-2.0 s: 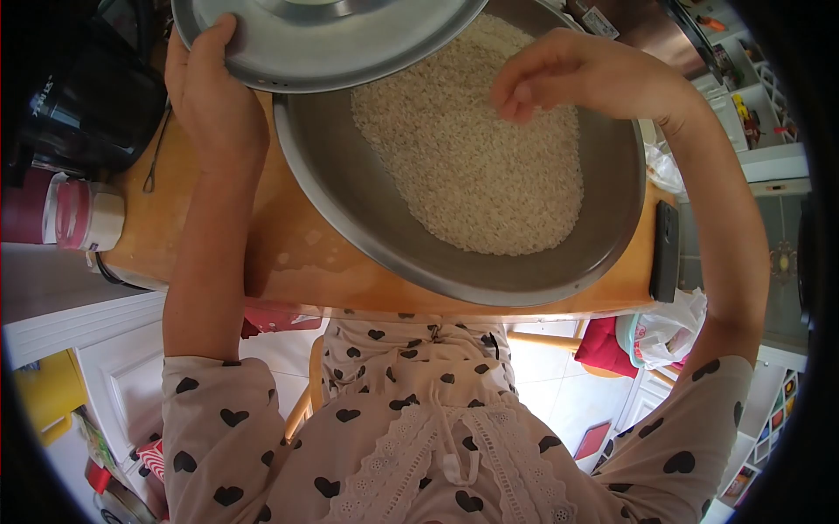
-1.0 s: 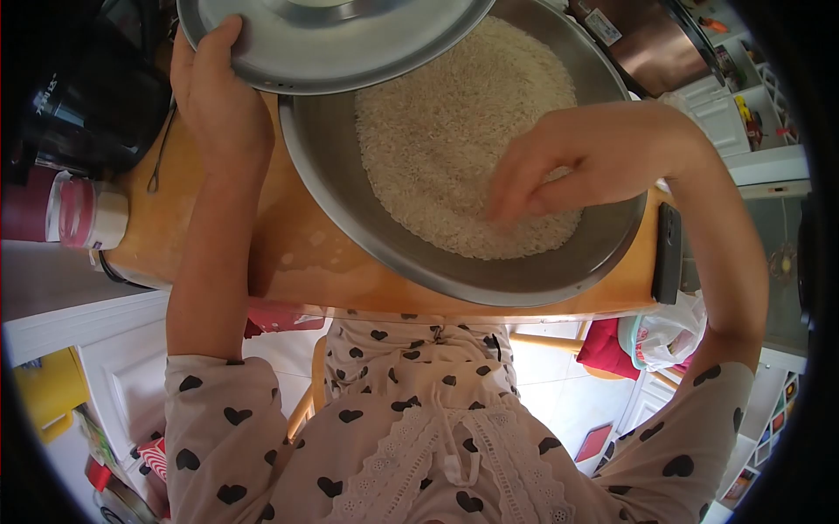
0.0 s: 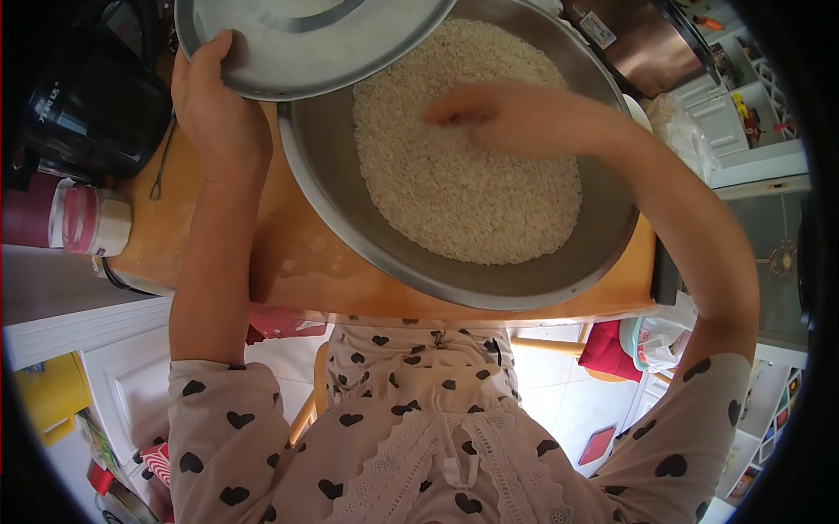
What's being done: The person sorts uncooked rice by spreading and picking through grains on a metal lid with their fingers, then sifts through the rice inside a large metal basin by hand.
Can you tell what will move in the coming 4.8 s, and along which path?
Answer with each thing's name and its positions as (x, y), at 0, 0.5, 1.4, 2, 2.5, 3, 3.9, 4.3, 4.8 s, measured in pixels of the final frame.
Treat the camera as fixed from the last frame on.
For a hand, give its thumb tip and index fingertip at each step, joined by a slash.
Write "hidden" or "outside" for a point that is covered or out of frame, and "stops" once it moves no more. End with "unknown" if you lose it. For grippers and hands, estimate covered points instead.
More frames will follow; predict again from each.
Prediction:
round metal lid: (312, 26) (255, 24) (260, 30) (266, 28) (274, 27) stops
left hand: (231, 54)/(229, 36) (183, 47)/(198, 31) (186, 41)/(197, 24) (189, 40)/(200, 24) (195, 38)/(207, 25) stops
right hand: (474, 140)/(443, 124) (474, 88)/(448, 80) (553, 149)/(552, 171) (499, 95)/(473, 89) (470, 198)/(451, 194) (545, 131)/(551, 156) (367, 107)/(359, 108) (515, 190)/(529, 200) (505, 117)/(517, 136)

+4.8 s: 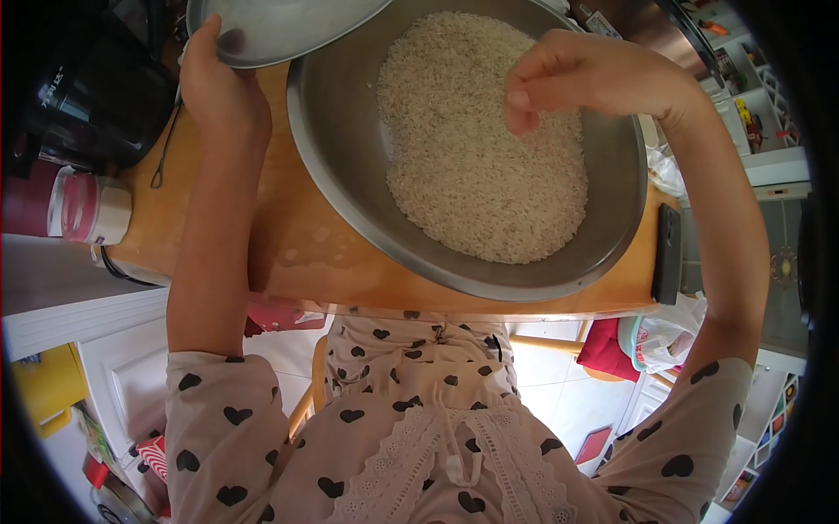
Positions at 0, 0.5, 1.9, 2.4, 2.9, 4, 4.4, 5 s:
round metal lid: (286, 17) (302, 16) (321, 18) (320, 17) (324, 18) (318, 14) (319, 11) (295, 4)
uncooked white rice: (481, 139) (478, 146) (469, 140) (461, 147) (472, 163) (465, 146) (476, 143) (479, 144)
right hand: (516, 110)/(527, 130) (439, 101)/(408, 91) (483, 62)/(456, 39) (486, 146)/(472, 152) (406, 125)/(372, 73) (445, 192)/(396, 176) (532, 65)/(523, 61) (509, 35)/(490, 27)

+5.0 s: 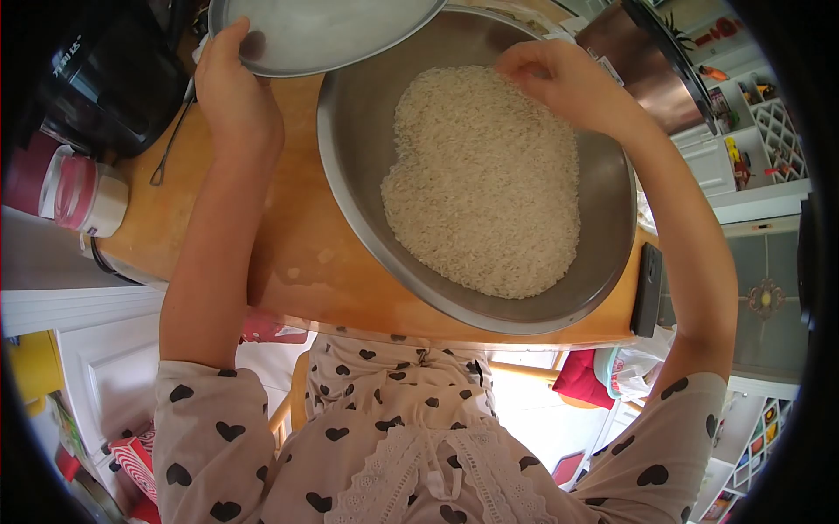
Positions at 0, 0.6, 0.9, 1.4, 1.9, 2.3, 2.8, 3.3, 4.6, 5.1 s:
round metal lid: (328, 20) (328, 20) (332, 25) (329, 26) (334, 32) (335, 37) (335, 38) (332, 41) (333, 22) (336, 26)
uncooked white rice: (482, 181) (481, 193) (478, 189) (476, 193) stops
right hand: (524, 79)/(506, 68) (440, 170)/(435, 156) (551, 214)/(536, 212) (450, 105)/(426, 95) (500, 157)/(474, 156) (444, 156)/(416, 160) (477, 72)/(460, 68) (421, 179)/(399, 188) (417, 129)/(415, 123) (573, 258)/(551, 242)

